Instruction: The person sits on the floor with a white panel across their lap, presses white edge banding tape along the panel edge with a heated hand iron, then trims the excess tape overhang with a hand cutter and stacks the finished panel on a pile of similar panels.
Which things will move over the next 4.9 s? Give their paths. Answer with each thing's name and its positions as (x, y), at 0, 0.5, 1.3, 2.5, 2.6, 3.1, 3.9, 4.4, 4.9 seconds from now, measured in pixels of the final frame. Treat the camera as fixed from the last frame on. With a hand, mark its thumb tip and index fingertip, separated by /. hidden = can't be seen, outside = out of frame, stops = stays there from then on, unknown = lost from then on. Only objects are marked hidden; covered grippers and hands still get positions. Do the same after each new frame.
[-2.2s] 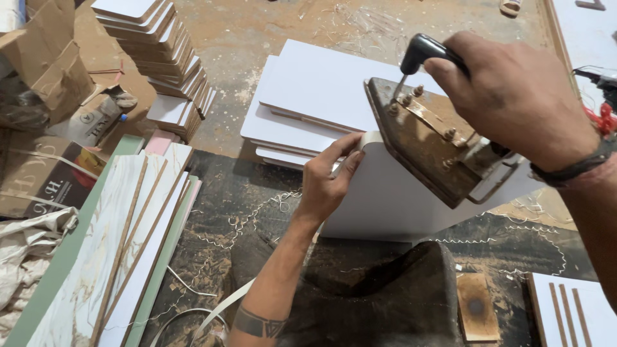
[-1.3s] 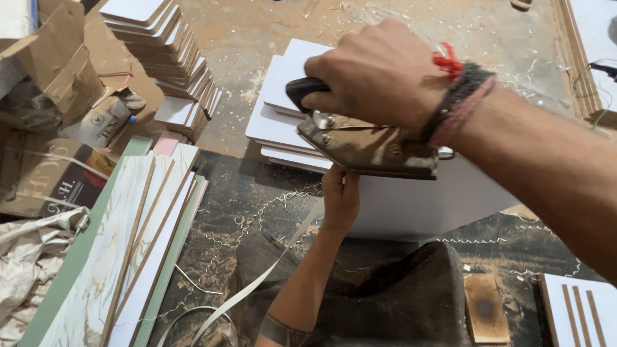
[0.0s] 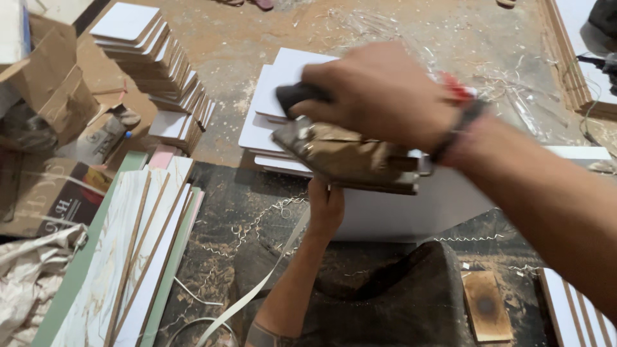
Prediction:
metal hand iron with black handle: (347, 149) (496, 162) (503, 297) (518, 295) stops
white laminated panel: (424, 204) (394, 207) (459, 227) (443, 217) (434, 222) (398, 193) (396, 198) (405, 198) (407, 203)
white edge banding tape: (262, 281) (267, 291) (361, 253) (345, 192) (340, 205) (336, 201) (326, 205) (359, 196) (352, 196)
left hand: (336, 176)/(339, 171) (328, 179)/(335, 168) (390, 202)/(387, 193) (475, 178)/(451, 136) (535, 192)/(513, 141) (566, 216)/(575, 157) (578, 219)/(552, 195) (532, 187)/(506, 183) (532, 198)/(508, 173)
right hand: (295, 109)/(314, 94) (469, 110)/(476, 98) (485, 272)/(487, 267) (495, 206)/(493, 196) (492, 207)/(493, 191) (493, 197)/(495, 183) (490, 200)/(502, 182) (480, 195)/(480, 193) (480, 192)/(477, 193)

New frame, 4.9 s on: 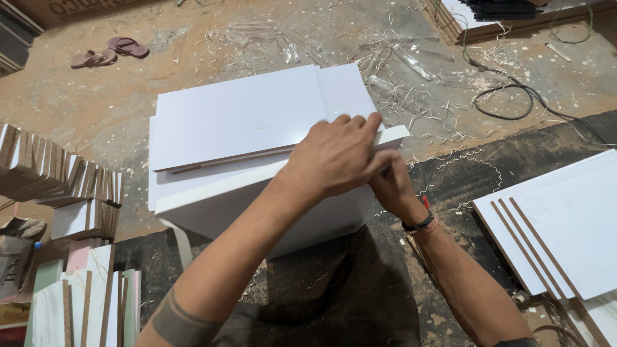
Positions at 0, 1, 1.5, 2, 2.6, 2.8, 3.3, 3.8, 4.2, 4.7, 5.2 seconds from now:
white laminated panel: (280, 212) (292, 204) (292, 204) (293, 206) (298, 206) (309, 203) (317, 188) (334, 185) (335, 212) (327, 225) (313, 230)
white edge banding tape: (182, 243) (181, 282) (185, 282) (188, 283) (201, 296) outside outside (256, 201) (374, 174) (347, 217) (297, 226)
left hand: (394, 154)/(364, 134) (219, 197)/(197, 161) (216, 192)/(204, 172) (216, 190)/(208, 172) (233, 218)/(206, 185) (260, 218)/(246, 203) (267, 211)/(258, 192) (286, 229)/(274, 213) (300, 226)/(287, 222) (292, 243)/(289, 244) (207, 276)/(205, 262)
right hand: (359, 163)/(359, 165) (378, 155)/(370, 151) (417, 119)/(420, 132) (417, 126)/(430, 128) (444, 91)/(449, 115) (382, 123)/(376, 108) (186, 223)/(189, 185) (248, 197)/(232, 155) (425, 160)/(421, 141) (401, 187)/(398, 172) (394, 186)/(393, 175)

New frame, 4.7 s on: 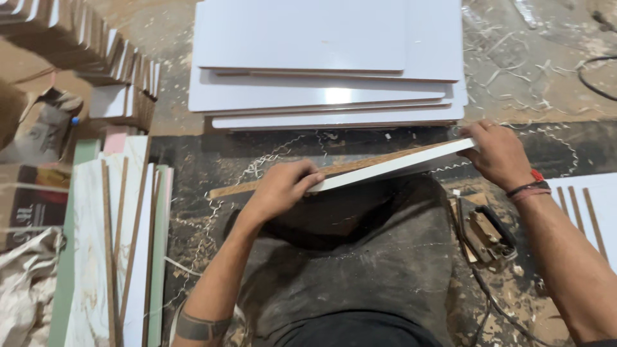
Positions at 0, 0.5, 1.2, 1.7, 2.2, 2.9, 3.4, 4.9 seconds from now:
metal hand iron with black handle: (488, 233) (488, 233) (488, 233) (476, 230) (480, 229) (481, 161) (437, 165) (418, 166)
white laminated panel: (362, 172) (344, 173) (365, 175) (331, 177) (297, 183) (292, 183) (284, 189) (285, 191)
white edge banding tape: (386, 168) (329, 165) (283, 172) (294, 171) (257, 174) (257, 176) (249, 182) (255, 183)
left hand: (322, 182)/(318, 181) (228, 192)/(228, 179) (364, 170)/(364, 152) (385, 162)/(386, 153) (345, 170)/(342, 158) (350, 174)/(344, 165) (347, 176)/(342, 166) (346, 175)/(339, 167)
right hand: (456, 150)/(458, 131) (447, 147)/(449, 133) (424, 151)/(426, 134) (475, 202)/(485, 202) (489, 188)/(491, 185) (499, 116)/(492, 130) (431, 125)/(451, 129) (409, 127)/(428, 129)

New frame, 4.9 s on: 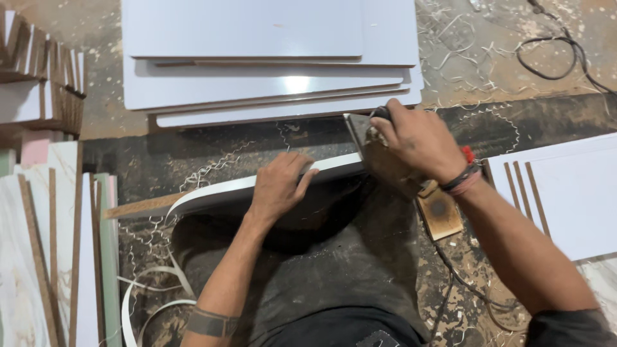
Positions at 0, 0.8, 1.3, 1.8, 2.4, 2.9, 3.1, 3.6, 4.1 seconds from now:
metal hand iron with black handle: (386, 156) (378, 155) (347, 162) (372, 154) (432, 153) (335, 169) (307, 173) (428, 145) (448, 195)
white laminated panel: (255, 193) (265, 186) (267, 187) (261, 190) (260, 188) (264, 185) (264, 181) (258, 190) (258, 184)
white edge banding tape: (222, 188) (188, 194) (189, 195) (185, 197) (188, 197) (188, 195) (184, 196) (186, 198) (181, 195)
left hand: (316, 171)/(309, 163) (269, 180)/(260, 170) (266, 181)/(258, 172) (260, 184)/(253, 175) (262, 184)/(254, 176) (264, 182)/(256, 174) (263, 182)/(256, 172) (260, 184)/(253, 175) (254, 180)/(247, 172)
right hand: (374, 119)/(392, 119) (373, 122)/(379, 116) (338, 126)/(349, 120) (360, 123)/(358, 118) (456, 109)/(436, 125) (320, 131)/(330, 126) (289, 140)/(303, 136) (441, 99)/(431, 115) (433, 163)/(435, 175)

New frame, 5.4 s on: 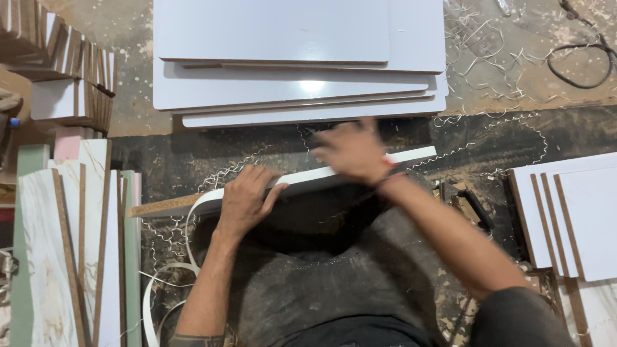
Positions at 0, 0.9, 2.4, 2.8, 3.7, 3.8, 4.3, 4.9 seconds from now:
metal hand iron with black handle: (467, 212) (467, 212) (467, 212) (467, 212) (465, 232) (474, 226) (490, 147) (347, 166)
white laminated panel: (287, 185) (281, 187) (412, 159) (412, 160) (401, 160) (403, 161) (406, 161) (414, 162)
white edge banding tape: (209, 197) (204, 197) (320, 173) (298, 156) (284, 165) (284, 168) (289, 169) (202, 236)
left hand: (285, 185)/(278, 176) (278, 186)/(270, 176) (315, 183)/(301, 169) (294, 163)/(294, 155) (276, 170)/(273, 161) (276, 173)/(273, 164) (282, 174)/(278, 164) (284, 179)/(278, 170)
right hand: (321, 153)/(318, 143) (387, 139)/(383, 118) (424, 160)/(425, 135) (424, 165)/(428, 130) (468, 200)/(467, 195) (495, 205)/(487, 197) (503, 105)/(500, 109) (338, 132)/(345, 127)

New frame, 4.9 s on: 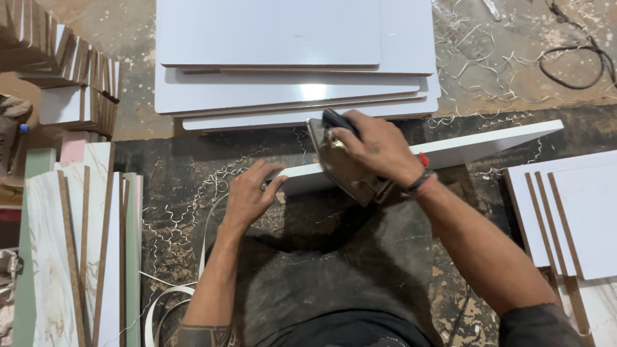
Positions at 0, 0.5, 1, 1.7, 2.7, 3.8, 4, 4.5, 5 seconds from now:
metal hand iron with black handle: (345, 161) (474, 130) (474, 134) (344, 165) (436, 140) (302, 172) (362, 160) (449, 139) (268, 184)
white laminated panel: (410, 159) (404, 161) (404, 161) (413, 161) (402, 159) (417, 159) (425, 156) (417, 159) (415, 158)
white edge banding tape: (207, 231) (215, 237) (210, 223) (201, 248) (209, 240) (210, 252) (216, 246) (223, 242) (216, 248)
right hand: (336, 131)/(344, 127) (484, 100)/(487, 97) (482, 103)/(484, 99) (343, 138)/(347, 129) (443, 115)/(443, 104) (309, 144)/(319, 130) (369, 132)/(376, 116) (464, 109)/(464, 102) (257, 160)/(267, 149)

